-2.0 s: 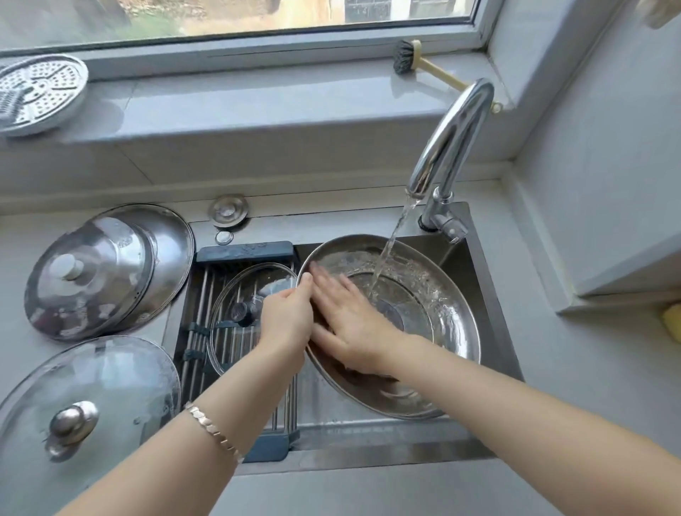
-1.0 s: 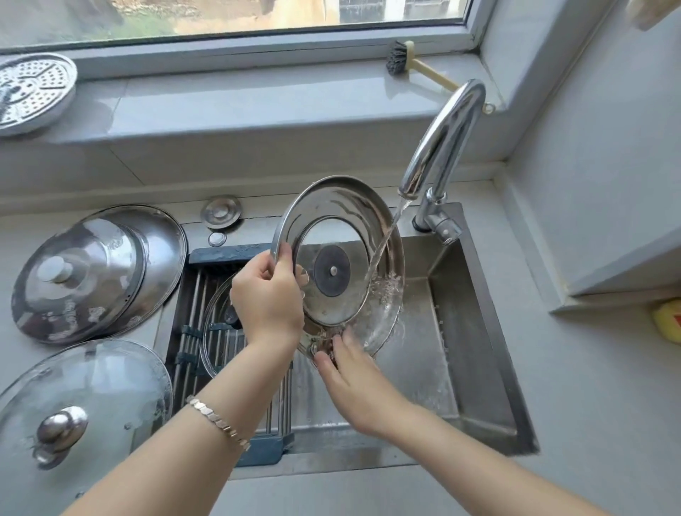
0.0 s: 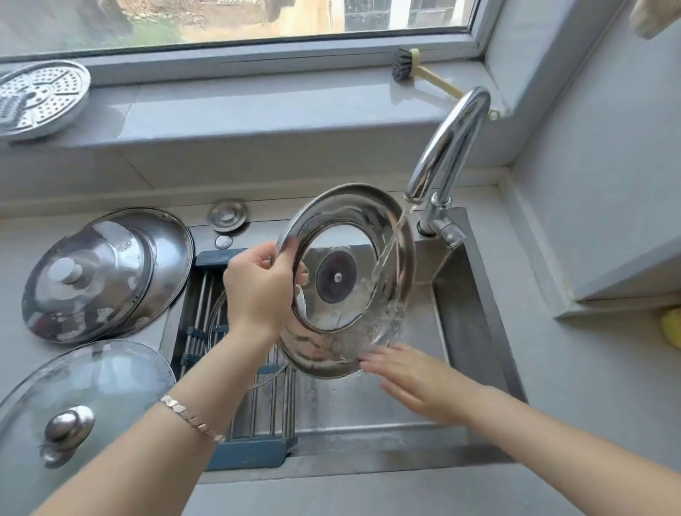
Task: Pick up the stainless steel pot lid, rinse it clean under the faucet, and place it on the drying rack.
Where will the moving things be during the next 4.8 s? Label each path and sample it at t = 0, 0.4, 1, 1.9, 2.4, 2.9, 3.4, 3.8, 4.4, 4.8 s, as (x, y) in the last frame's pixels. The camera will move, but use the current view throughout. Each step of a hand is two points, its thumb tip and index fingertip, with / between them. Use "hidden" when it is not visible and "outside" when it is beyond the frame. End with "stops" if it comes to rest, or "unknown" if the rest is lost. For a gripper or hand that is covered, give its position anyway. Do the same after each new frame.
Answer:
stainless steel pot lid with dark knob: (343, 279) (350, 322) (382, 351) (387, 341) (371, 327) (385, 303) (422, 295) (348, 312) (316, 299) (328, 309)
left hand: (292, 236)/(300, 271) (323, 265)/(335, 255) (305, 336)/(311, 355) (407, 396)/(369, 378) (318, 293)/(339, 310) (308, 310)/(332, 303) (345, 302)/(370, 314) (268, 268)/(283, 292) (257, 254)/(273, 293) (282, 246)/(277, 290)
right hand: (374, 376)/(359, 365) (385, 367)/(393, 396) (444, 293)/(446, 314) (448, 337)/(444, 348) (460, 291)/(446, 311) (463, 261)/(453, 285) (503, 246)/(515, 281) (426, 288)/(410, 303) (350, 276)/(354, 279) (375, 276)/(361, 300)

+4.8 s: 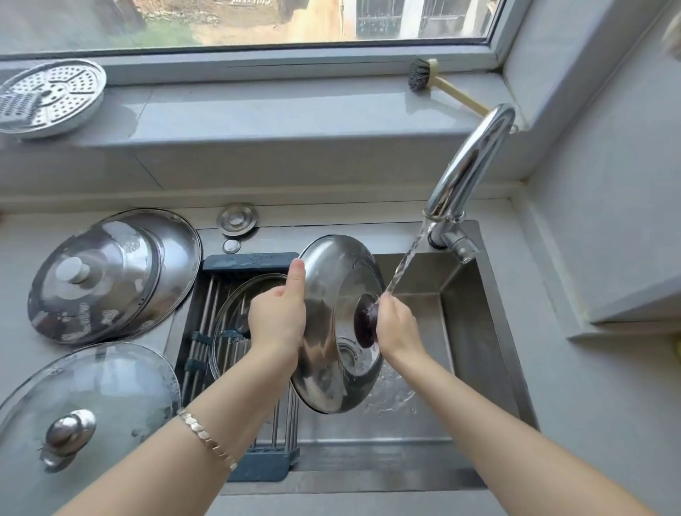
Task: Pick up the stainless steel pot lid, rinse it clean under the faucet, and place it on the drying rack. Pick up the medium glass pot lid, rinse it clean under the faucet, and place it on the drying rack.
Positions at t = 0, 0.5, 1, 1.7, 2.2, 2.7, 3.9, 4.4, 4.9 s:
stainless steel pot lid with dark knob: (338, 323) (404, 324) (367, 336) (381, 357) (375, 360) (327, 358) (257, 373) stops
medium glass pot lid with shiny knob: (77, 436) (77, 436) (77, 436) (77, 436) (77, 436) (77, 436) (82, 442) (141, 421) (367, 366)
left hand: (294, 257)/(288, 303) (418, 248)/(402, 291) (377, 262)/(354, 302) (309, 331)/(316, 360) (276, 393)/(284, 387) (180, 404)/(190, 402) (67, 423)/(73, 408) (138, 389)/(127, 383) (270, 293)/(258, 300)
right hand: (387, 290)/(371, 315) (454, 298)/(450, 291) (435, 269)/(433, 253) (408, 341)/(416, 352) (393, 339)/(406, 356) (259, 353)/(284, 337) (216, 397)/(224, 386) (236, 339)/(220, 367) (468, 323)/(447, 339)

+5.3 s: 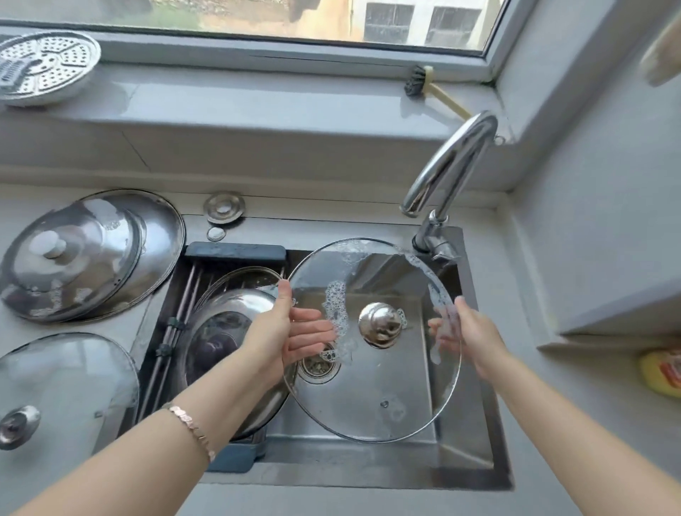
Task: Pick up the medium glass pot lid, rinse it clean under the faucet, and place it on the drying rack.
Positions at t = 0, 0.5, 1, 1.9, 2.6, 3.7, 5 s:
medium glass pot lid with shiny knob: (372, 338) (367, 307) (375, 310) (346, 314) (374, 319) (373, 333) (333, 281)
left hand: (289, 280)/(320, 318) (292, 252)/(317, 290) (300, 251)/(326, 291) (268, 258)/(296, 296) (288, 258)/(324, 299) (312, 269)/(340, 315) (237, 249)/(285, 280)
right hand: (456, 295)/(433, 311) (435, 255)/(430, 273) (441, 262)/(435, 275) (360, 269)/(370, 293) (303, 291)/(307, 254) (372, 235)/(410, 246) (352, 318)/(372, 269)

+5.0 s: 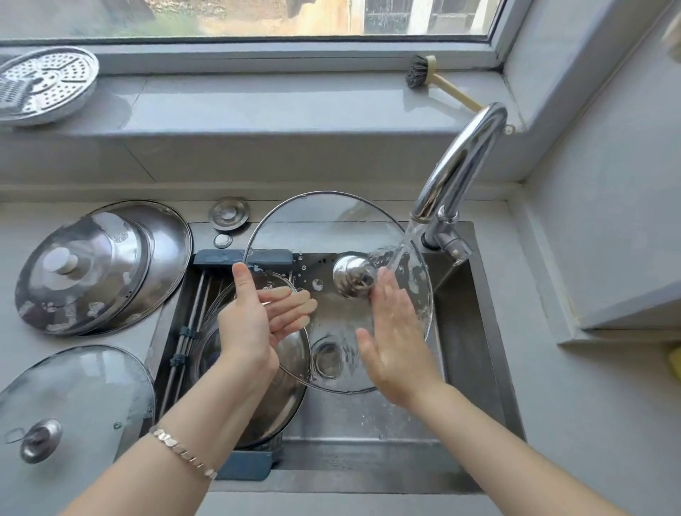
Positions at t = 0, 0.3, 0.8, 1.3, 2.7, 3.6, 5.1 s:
medium glass pot lid with shiny knob: (338, 289) (345, 296) (392, 343) (370, 331) (397, 344) (360, 321) (397, 318)
left hand: (240, 261)/(290, 290) (245, 265)/(293, 295) (307, 272)/(339, 311) (286, 287)/(326, 313) (294, 303)/(336, 326) (280, 268)/(313, 299) (301, 268)/(338, 300)
right hand: (361, 326)/(379, 273) (385, 304)/(393, 256) (329, 273)/(328, 232) (402, 379)/(376, 336) (359, 344)/(362, 285) (385, 313)/(401, 279) (325, 273)/(338, 224)

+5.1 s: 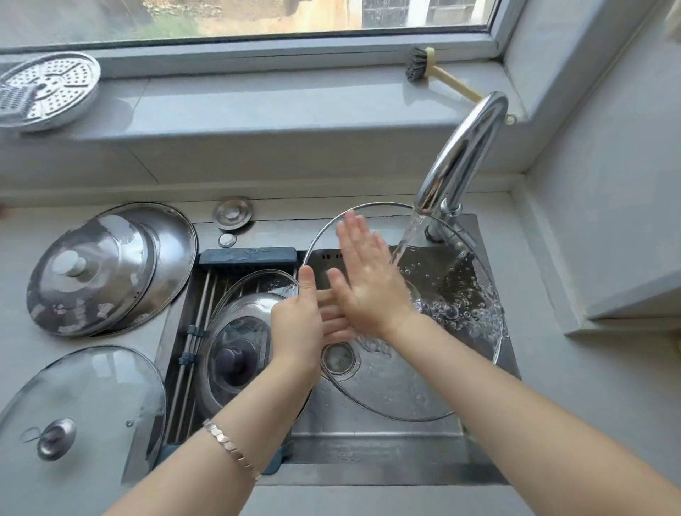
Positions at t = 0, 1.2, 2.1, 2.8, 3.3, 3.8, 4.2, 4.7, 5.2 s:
medium glass pot lid with shiny knob: (402, 311) (368, 335) (382, 330) (428, 328) (372, 339) (345, 295) (387, 324) (392, 324) (371, 322)
left hand: (306, 263)/(343, 294) (290, 264)/(315, 303) (319, 299)/(325, 310) (351, 288)/(359, 306) (285, 273)/(309, 294) (247, 268)/(266, 290) (297, 275)/(301, 301) (411, 250)/(397, 277) (377, 252)/(356, 285)
right hand: (330, 267)/(341, 219) (427, 319)/(423, 323) (439, 308)/(439, 309) (442, 288)/(439, 285) (433, 334)/(431, 341) (442, 268)/(433, 299) (461, 298)/(462, 322) (461, 281)/(461, 271) (423, 266)/(441, 243)

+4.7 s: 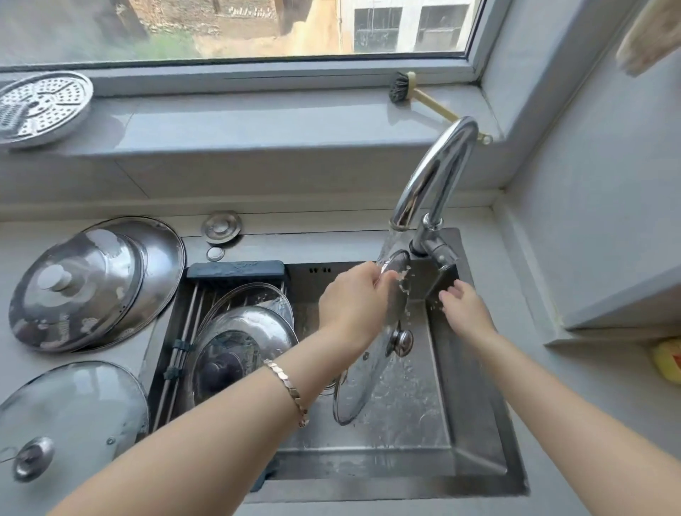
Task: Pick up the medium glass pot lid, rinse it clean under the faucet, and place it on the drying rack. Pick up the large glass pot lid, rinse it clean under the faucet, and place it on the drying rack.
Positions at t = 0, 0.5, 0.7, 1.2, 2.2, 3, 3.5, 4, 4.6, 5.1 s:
medium glass pot lid with shiny knob: (375, 336) (352, 334) (345, 344) (361, 361) (249, 343) (239, 342) (227, 352) stops
large glass pot lid with metal knob: (45, 457) (45, 457) (45, 457) (45, 457) (45, 457) (46, 468) (49, 468) (48, 460) (350, 360) (375, 344)
left hand: (391, 264)/(378, 290) (357, 266)/(338, 298) (349, 275)/(331, 306) (282, 340)/(294, 341) (119, 398)/(137, 385) (46, 444)/(60, 415) (7, 474)/(35, 463) outside (264, 291)/(240, 267) (283, 284)/(312, 315)
right hand: (443, 294)/(443, 284) (406, 279)/(423, 256) (363, 346)/(368, 319) (382, 369)/(385, 357) (202, 318)/(214, 313) (193, 322)/(205, 301) (166, 369)/(172, 366) (144, 363)/(177, 373) (440, 309)/(421, 329) (459, 293)/(440, 322)

